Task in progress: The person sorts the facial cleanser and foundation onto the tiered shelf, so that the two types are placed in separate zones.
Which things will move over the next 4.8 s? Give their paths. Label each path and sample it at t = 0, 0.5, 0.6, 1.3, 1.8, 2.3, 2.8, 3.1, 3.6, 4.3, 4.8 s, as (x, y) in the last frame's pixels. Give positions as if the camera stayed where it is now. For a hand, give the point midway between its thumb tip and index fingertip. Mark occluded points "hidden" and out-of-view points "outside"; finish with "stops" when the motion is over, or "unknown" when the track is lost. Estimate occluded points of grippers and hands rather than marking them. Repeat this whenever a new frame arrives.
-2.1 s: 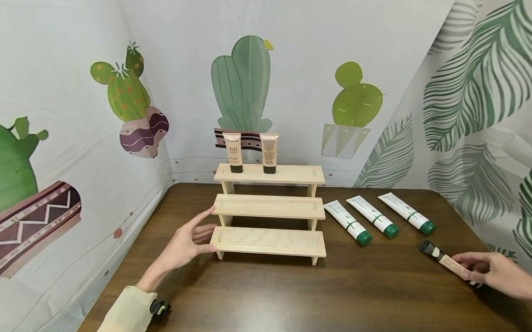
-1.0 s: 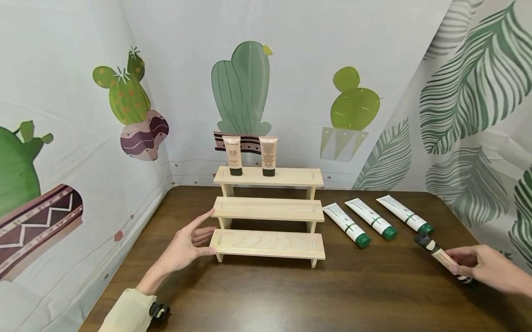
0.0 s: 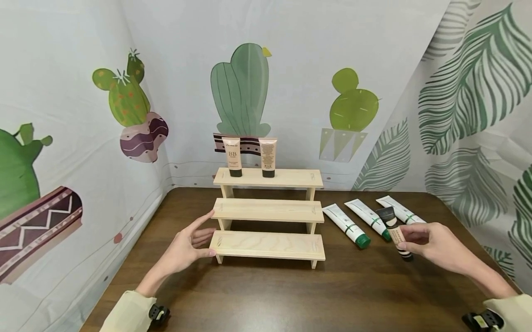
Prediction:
black and beige foundation tube: (396, 233) (377, 218) (373, 215) (352, 186) (336, 165) (321, 155) (306, 153) (302, 154) stops
right hand: (399, 238) (381, 224) (378, 221) (355, 192) (338, 170) (322, 160) (309, 157) (304, 158) (300, 158) stops

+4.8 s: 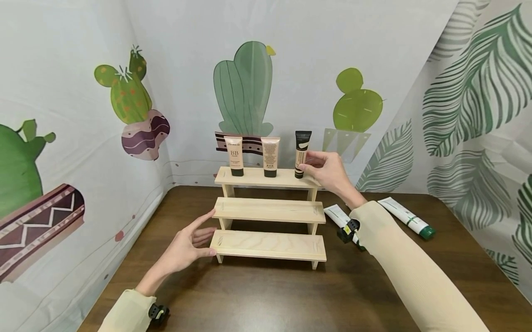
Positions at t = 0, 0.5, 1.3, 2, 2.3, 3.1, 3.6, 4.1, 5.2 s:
white cleanser tube with green cap: (342, 220) (342, 220) (342, 220) (342, 220) (342, 220) (342, 220) (342, 220) (349, 228) (353, 239)
right hand: (302, 160) (301, 161) (305, 162) (334, 182) (347, 196) (358, 221) (353, 222) (353, 225) (356, 237)

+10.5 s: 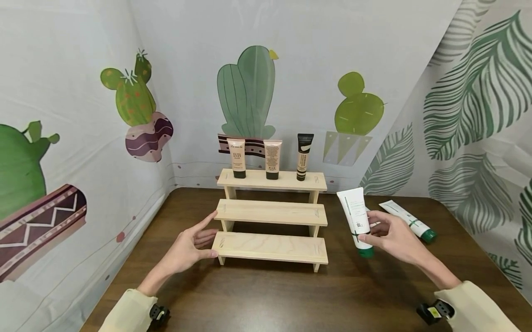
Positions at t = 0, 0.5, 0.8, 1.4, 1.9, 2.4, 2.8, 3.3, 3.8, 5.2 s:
white cleanser tube with green cap: (358, 221) (351, 216) (344, 211) (322, 202) (297, 194) (272, 188) (259, 185) (247, 185) (238, 185) (236, 186)
right hand: (362, 227) (352, 222) (344, 217) (323, 206) (298, 199) (273, 193) (260, 191) (248, 189) (240, 191) (238, 190)

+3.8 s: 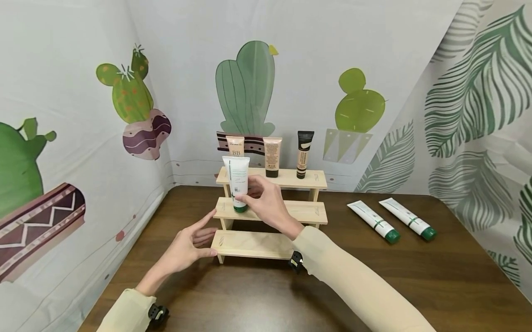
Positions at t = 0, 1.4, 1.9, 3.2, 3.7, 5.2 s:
right hand: (239, 189) (238, 188) (237, 188) (247, 190) (279, 200) (379, 229)

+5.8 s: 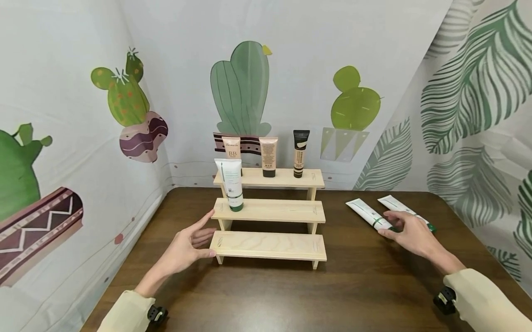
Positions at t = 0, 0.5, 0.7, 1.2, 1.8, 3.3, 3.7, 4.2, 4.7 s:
white cleanser tube with green cap: (372, 218) (371, 217) (371, 217) (370, 218) (370, 224) (367, 229) stops
right hand: (383, 223) (379, 220) (377, 220) (377, 222) (377, 229) (370, 228) (369, 230) stops

